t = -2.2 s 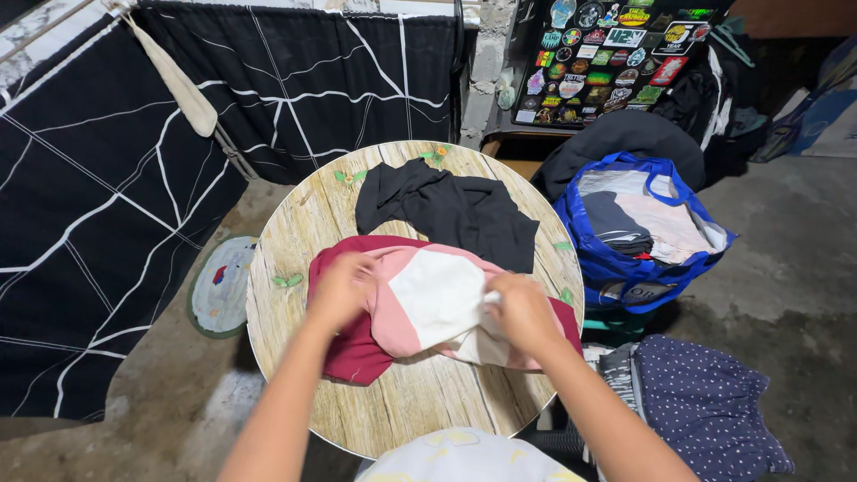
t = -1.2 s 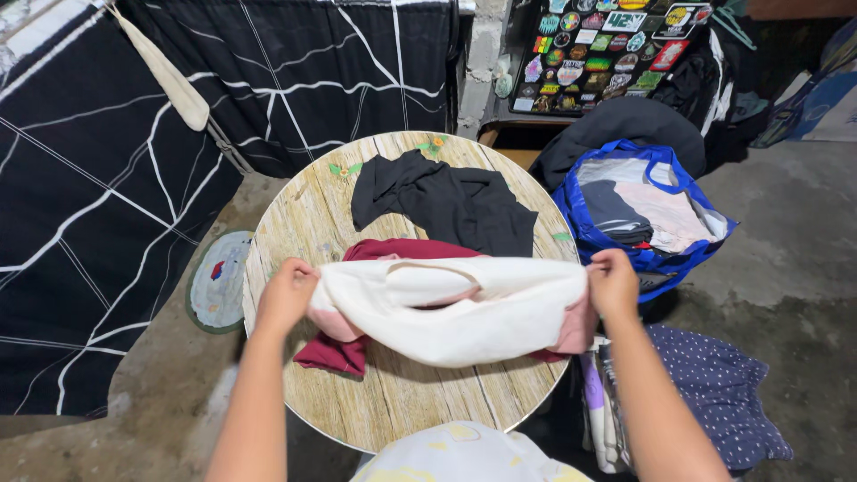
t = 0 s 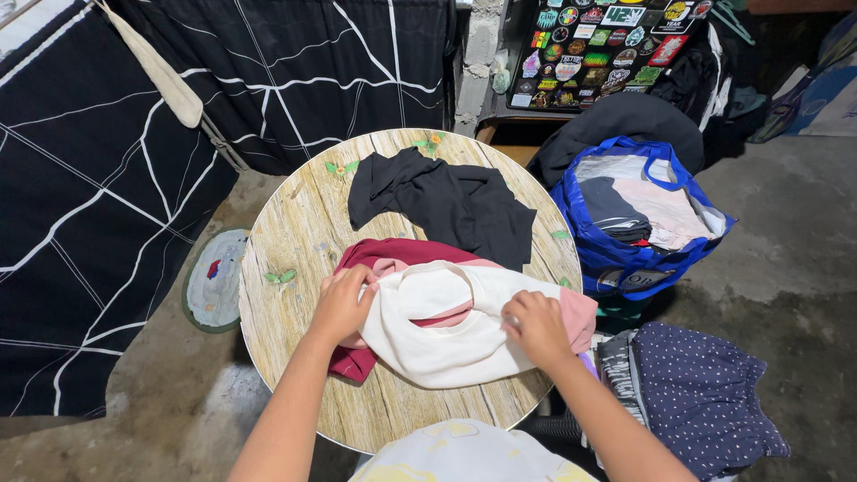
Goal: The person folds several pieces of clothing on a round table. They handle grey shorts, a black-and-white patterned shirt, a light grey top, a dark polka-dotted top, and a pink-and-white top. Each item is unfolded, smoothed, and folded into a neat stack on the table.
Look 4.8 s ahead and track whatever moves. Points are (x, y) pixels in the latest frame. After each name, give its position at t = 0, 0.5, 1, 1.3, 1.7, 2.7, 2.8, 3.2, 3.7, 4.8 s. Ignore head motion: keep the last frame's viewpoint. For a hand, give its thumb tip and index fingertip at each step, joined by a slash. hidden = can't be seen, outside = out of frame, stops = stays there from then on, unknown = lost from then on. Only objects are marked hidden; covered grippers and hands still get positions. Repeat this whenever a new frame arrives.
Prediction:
white, pink and maroon top: (439, 315) (443, 312) (453, 300) (449, 284) (452, 161) (411, 282) (412, 281) (422, 310) (412, 315) (420, 294)
left hand: (375, 288)/(370, 282) (361, 276)/(355, 271) (354, 243)/(344, 234) (343, 241)/(336, 228) (250, 32)/(250, 22) (414, 107)/(432, 108) (433, 136)/(451, 128) (417, 222)/(444, 196) (405, 226)/(423, 218) (420, 238)/(427, 224)
right hand: (507, 326)/(508, 316) (522, 302)/(523, 300) (563, 275)/(562, 268) (583, 240)/(587, 234) (672, 42)/(666, 34) (459, 156)/(443, 146) (455, 180)/(429, 157) (467, 242)/(466, 208) (458, 268)/(449, 245) (487, 170)/(466, 162)

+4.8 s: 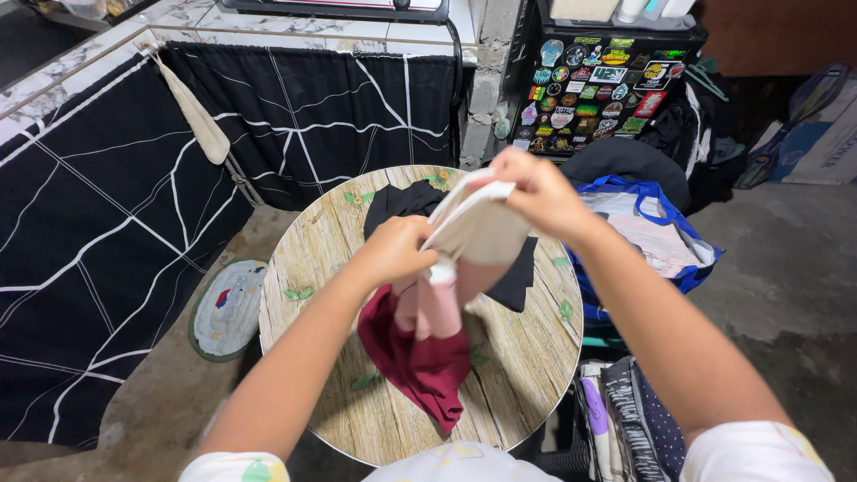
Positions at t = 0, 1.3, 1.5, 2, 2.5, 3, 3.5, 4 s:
white, pink and maroon top: (431, 305) (479, 207) (497, 181) (461, 196) (502, 212) (505, 206) (455, 161) (407, 197)
left hand: (432, 255)/(438, 243) (383, 168)/(384, 152) (378, 225)/(377, 207) (367, 180)/(402, 175) (405, 207)/(426, 204) (427, 210)/(425, 188) (380, 135)/(371, 116) (327, 191)/(334, 165)
right hand: (492, 195)/(474, 188) (614, 57)/(594, 38) (655, 26)/(632, 16) (640, 40)/(628, 17) (633, 39)/(619, 34) (597, 43)/(587, 41) (637, 24)/(638, 11) (523, 53)/(519, 33)

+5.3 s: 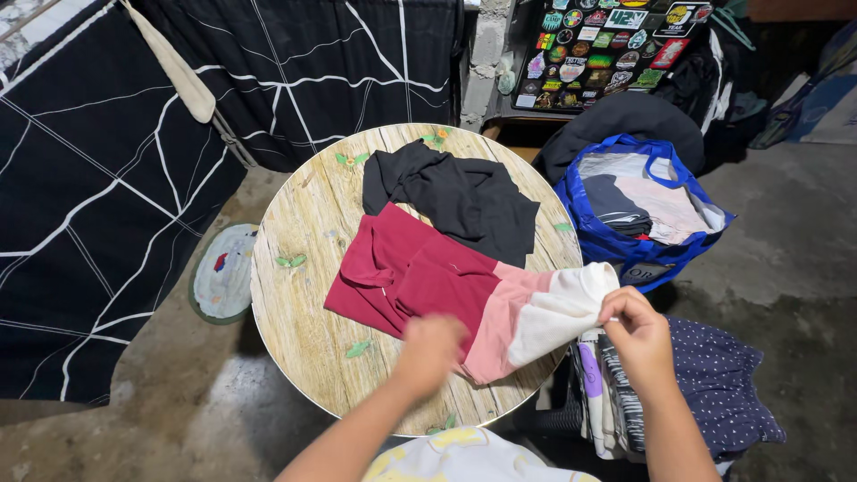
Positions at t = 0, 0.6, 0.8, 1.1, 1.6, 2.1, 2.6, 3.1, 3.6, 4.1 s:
white, pink and maroon top: (462, 295) (467, 298) (465, 299) (429, 294) (431, 288) (422, 290) (407, 296) (410, 297) (498, 314) (651, 363)
left hand: (449, 352)/(456, 330) (336, 277)/(345, 271) (324, 296)/(324, 283) (422, 280)/(421, 270) (477, 294)/(459, 269) (404, 271)/(412, 271) (364, 281)/(360, 260) (398, 302)/(400, 272) (427, 268)/(471, 297) (628, 349)/(643, 351)
right hand: (605, 324)/(604, 323) (618, 334)/(613, 328) (601, 323)/(600, 321) (531, 308)/(516, 279) (497, 331)/(502, 314) (475, 322)/(482, 295) (433, 316)/(451, 304) (417, 309)/(418, 302) (528, 343)/(521, 314) (728, 428)/(746, 371)

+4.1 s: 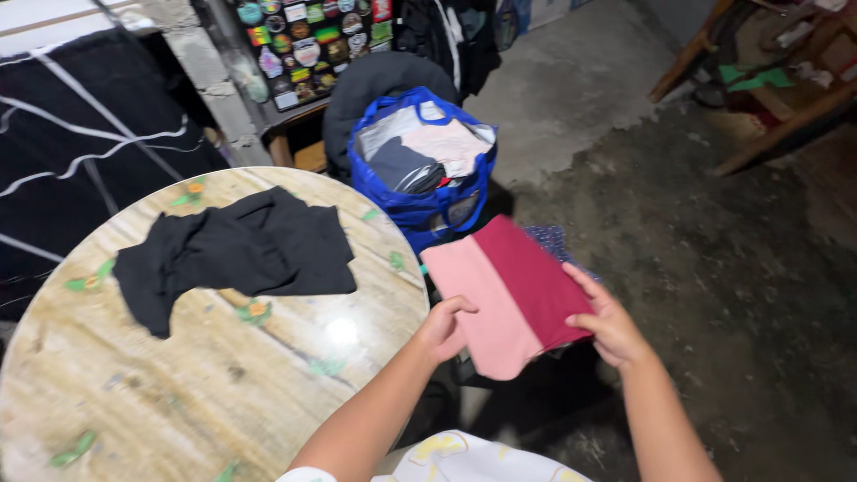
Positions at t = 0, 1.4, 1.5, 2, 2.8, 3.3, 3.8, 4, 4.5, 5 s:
white, pink and maroon top: (506, 295) (566, 285) stops
black garment: (234, 252) (234, 252) (234, 252) (295, 243) (271, 291) (319, 335) (305, 347) (288, 344) (288, 354) (286, 354)
left hand: (472, 305)/(486, 296) (467, 271)/(467, 256) (428, 258)/(426, 236) (360, 268)/(358, 258) (251, 353)/(246, 332) (250, 404)/(251, 387) (275, 357)/(281, 341) (256, 351)/(269, 337) (253, 366)/(273, 357) (225, 354)/(247, 348)
right hand: (569, 327)/(565, 268) (567, 287)/(585, 246) (569, 288)/(587, 247) (455, 290)/(448, 249) (313, 322)/(312, 314) (363, 315)/(372, 301) (313, 324)/(316, 327) (261, 401)/(268, 395) (263, 393)/(257, 357) (264, 375)/(257, 358)

